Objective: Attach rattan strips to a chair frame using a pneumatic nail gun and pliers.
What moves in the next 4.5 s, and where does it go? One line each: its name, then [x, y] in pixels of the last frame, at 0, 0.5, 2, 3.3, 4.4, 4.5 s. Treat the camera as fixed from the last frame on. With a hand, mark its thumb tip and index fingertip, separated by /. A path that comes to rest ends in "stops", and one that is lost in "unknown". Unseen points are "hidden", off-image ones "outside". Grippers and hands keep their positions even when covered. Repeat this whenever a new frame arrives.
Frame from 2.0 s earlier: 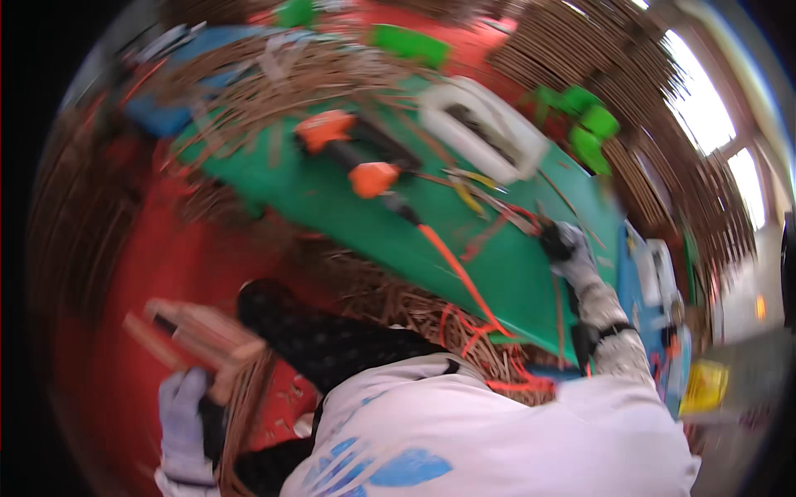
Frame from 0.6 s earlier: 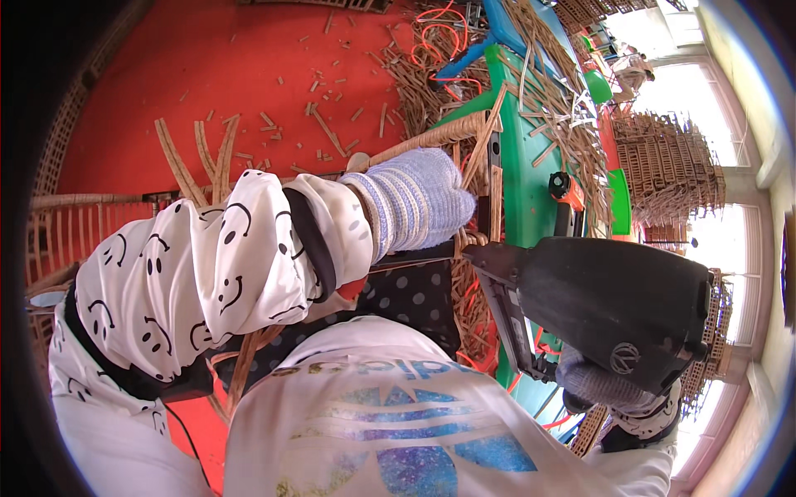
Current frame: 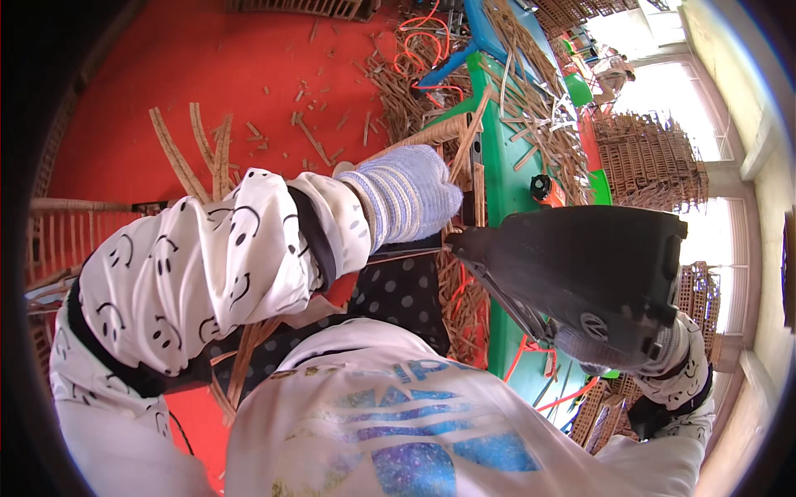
woven rattan chair frame: [267, 236] [287, 252] [328, 212] stops
black nail gun: [572, 280] [574, 370] [559, 386] stops
orange nail gun: [547, 195] [547, 195] [502, 239] [419, 273] [418, 265] [415, 260]
left hand: [458, 209]/[427, 210] [448, 194]/[416, 200] [529, 198]/[533, 240] [439, 246]/[460, 284] [451, 222]/[473, 258] [449, 215]/[473, 253]
right hand: [564, 344]/[557, 322] [556, 368]/[560, 361] [589, 277]/[564, 253] [429, 349]/[437, 330] [449, 358]/[459, 321] [453, 361]/[466, 323]

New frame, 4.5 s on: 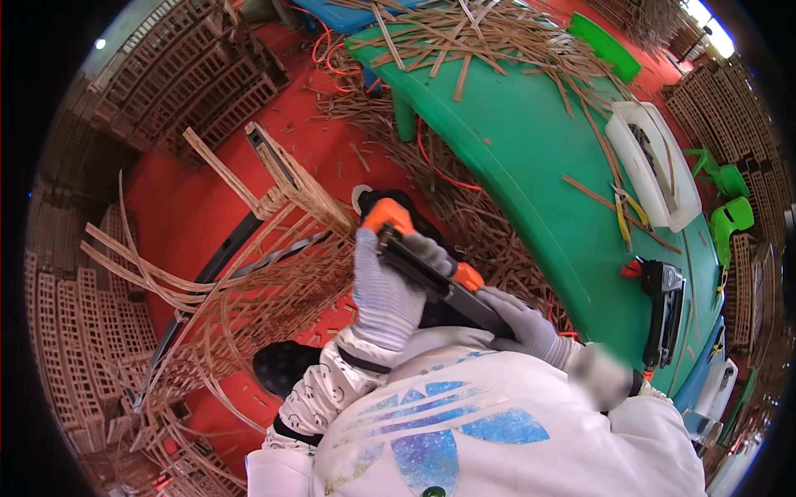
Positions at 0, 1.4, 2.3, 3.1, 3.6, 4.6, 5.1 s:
orange nail gun: [420, 258] [448, 258] [450, 257] [438, 260] [416, 247] [413, 256] [403, 267]
white plastic tray of nails: [653, 165] [647, 185] [649, 175] stops
dark strip of nails: hidden hidden hidden [557, 208] [435, 263] hidden hidden
left hand: [359, 230]/[420, 236] [353, 226]/[414, 241] [365, 226]/[418, 240] [351, 234]/[413, 246] [353, 233]/[412, 234] [345, 227]/[408, 229] [342, 223]/[401, 228]
right hand: [490, 345]/[487, 297] [644, 215]/[644, 209] [622, 202]/[623, 182] [603, 193]/[598, 198] [461, 275]/[475, 266] [480, 321]/[470, 256] [456, 332]/[440, 253]

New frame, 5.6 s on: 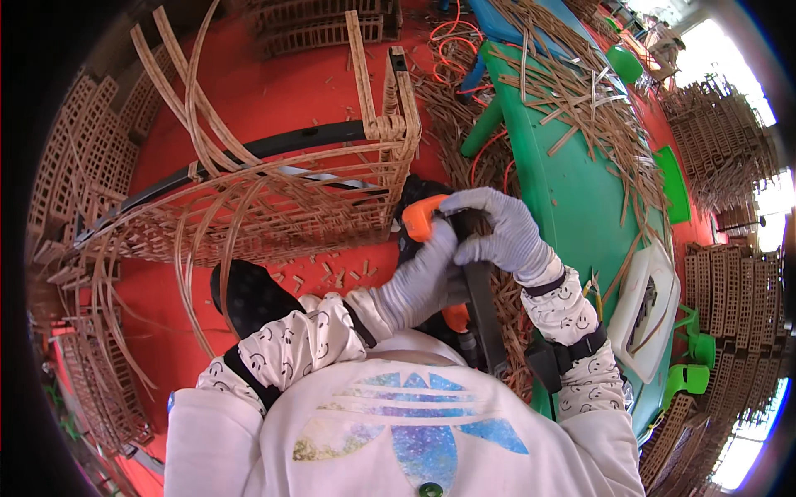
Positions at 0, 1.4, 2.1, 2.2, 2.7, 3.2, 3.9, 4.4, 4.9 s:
woven rattan chair frame: [261, 205] [261, 205] [273, 216] [283, 215] [293, 211] [296, 205] [262, 217] [234, 243] [230, 248]
orange nail gun: [458, 267] [483, 256] [622, 249] [615, 246] [610, 244] [623, 208] stops
yellow-handled pliers: [595, 296] [595, 296] [595, 296] [595, 296] [595, 296] [595, 296] [533, 187] [440, 210] [436, 217]
short rattan strip: [361, 68] [361, 68] [361, 68] [361, 68] [361, 68] [345, 77] [323, 90] [342, 130] [342, 137]
left hand: [446, 223]/[482, 236] [493, 324]/[490, 290] [304, 157]/[299, 124] [330, 156]/[325, 122] [347, 158]/[353, 126] [338, 167]/[361, 135] [346, 124]/[358, 131] [361, 164]/[374, 175] [366, 164]/[375, 178]
right hand: [453, 260]/[449, 204] [537, 228]/[483, 219] [609, 262]/[623, 254] [601, 262]/[619, 255] [582, 280]/[602, 266] [593, 269]/[617, 262] [549, 224]/[552, 172] [477, 229]/[451, 169] [471, 229]/[453, 185]

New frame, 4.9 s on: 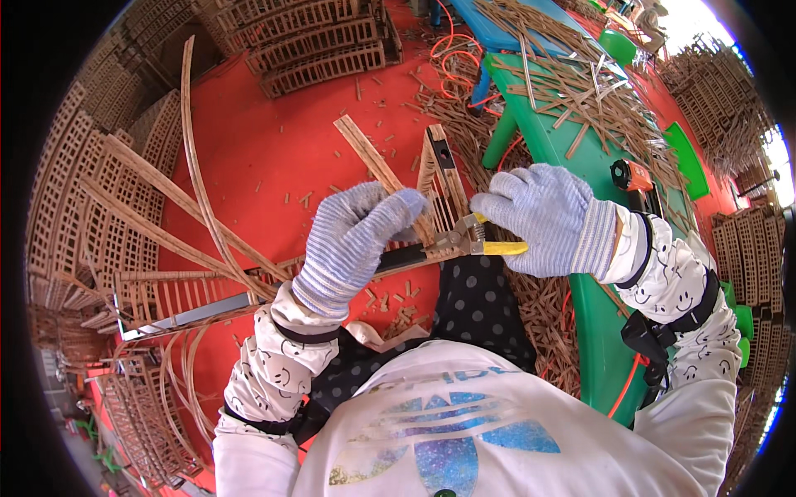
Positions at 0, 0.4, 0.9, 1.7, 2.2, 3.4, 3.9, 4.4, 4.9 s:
woven rattan chair frame: [286, 286] [282, 278] [291, 279] [378, 199] [341, 216] [281, 275] stops
yellow-handled pliers: [476, 237] [495, 234] [467, 245] [512, 308] [523, 293] [547, 149] [528, 110] [561, 143] [522, 193]
short rattan strip: [383, 176] [379, 177] [393, 179] hidden hidden [434, 192] [434, 195] [426, 183] [435, 192]
long rattan strip: hidden hidden hidden hidden hidden [493, 161] [460, 169] [453, 150] [462, 170]
left hand: [410, 200]/[418, 210] [400, 191]/[409, 198] [419, 220]/[422, 220] [386, 164]/[371, 188] [358, 113]/[360, 139] [425, 216]/[438, 223] [431, 214]/[443, 219] [428, 214]/[438, 218] [433, 229]/[439, 227]
right hand: [508, 244]/[487, 206] [517, 253]/[504, 210] [498, 263]/[493, 225] [504, 310]/[512, 305] [528, 278]/[530, 282] [550, 202]/[493, 152] [533, 136]/[480, 115] [559, 178]/[513, 140] [512, 231]/[492, 193]

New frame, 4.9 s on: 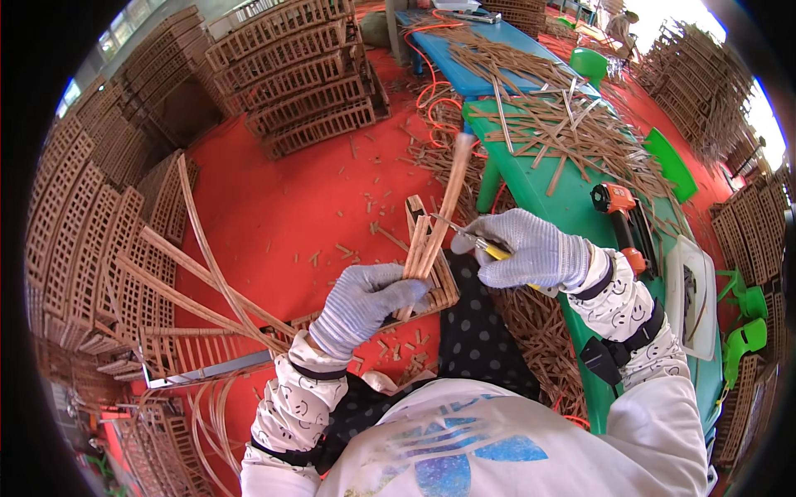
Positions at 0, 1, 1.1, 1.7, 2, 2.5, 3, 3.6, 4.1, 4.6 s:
woven rattan chair frame: [298, 335] [327, 336] [328, 333] [318, 312] [320, 313] [328, 309] [324, 319] [313, 333] stops
orange nail gun: [626, 226] [626, 226] [626, 226] [626, 226] [618, 222] [634, 226] [589, 210] [445, 295] [423, 298] [437, 297]
yellow-handled pliers: [491, 246] [648, 351] [648, 351] [648, 351] [648, 351] [648, 351] [648, 351] hidden hidden hidden
short rattan strip: [414, 258] [400, 303] [396, 304] [393, 297] [387, 303] [394, 320] [400, 329] [406, 341] stops
long rattan strip: [438, 234] [413, 304] [410, 305] [401, 301] [393, 308] [397, 324] [401, 333] [411, 349] stops
left hand: [418, 288]/[425, 284] [401, 325]/[390, 326] [399, 331]/[388, 331] [386, 314]/[387, 318] [378, 322]/[380, 321] [380, 334]/[381, 327] [387, 344]/[390, 338] [396, 362]/[394, 352] stops
right hand: [485, 281]/[467, 249] [445, 287]/[422, 306] [436, 289]/[415, 302] [573, 204]/[586, 184] [614, 228]/[630, 203] [625, 227]/[637, 212] [611, 209]/[612, 209] [470, 315]/[472, 310] [443, 318]/[445, 309] [464, 315]/[459, 310]

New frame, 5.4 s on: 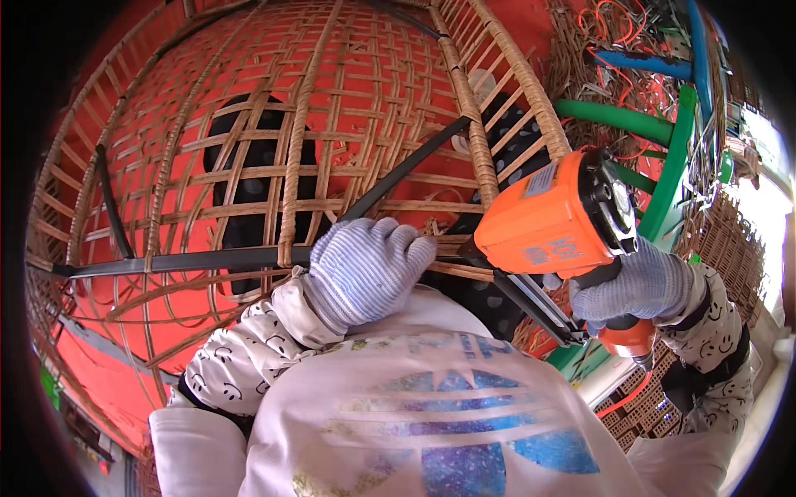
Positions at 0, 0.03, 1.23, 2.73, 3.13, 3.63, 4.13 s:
woven rattan chair frame: [305, 143] [303, 143] [124, 211] [95, 224] [97, 226] [93, 231] [103, 216]
orange nail gun: [562, 248] [562, 249] [104, 430] hidden hidden hidden [52, 348]
left hand: [405, 263]/[416, 249] [405, 263]/[416, 249] [109, 273]/[107, 252] [102, 273]/[111, 261] [107, 271]/[114, 259] [109, 282]/[115, 265] [119, 278]/[127, 263]
right hand: [585, 314]/[555, 272] [585, 315]/[554, 272] outside/[309, 476] [104, 384]/[107, 347] [90, 376]/[93, 309] [96, 389]/[95, 346] [86, 330]/[100, 298]

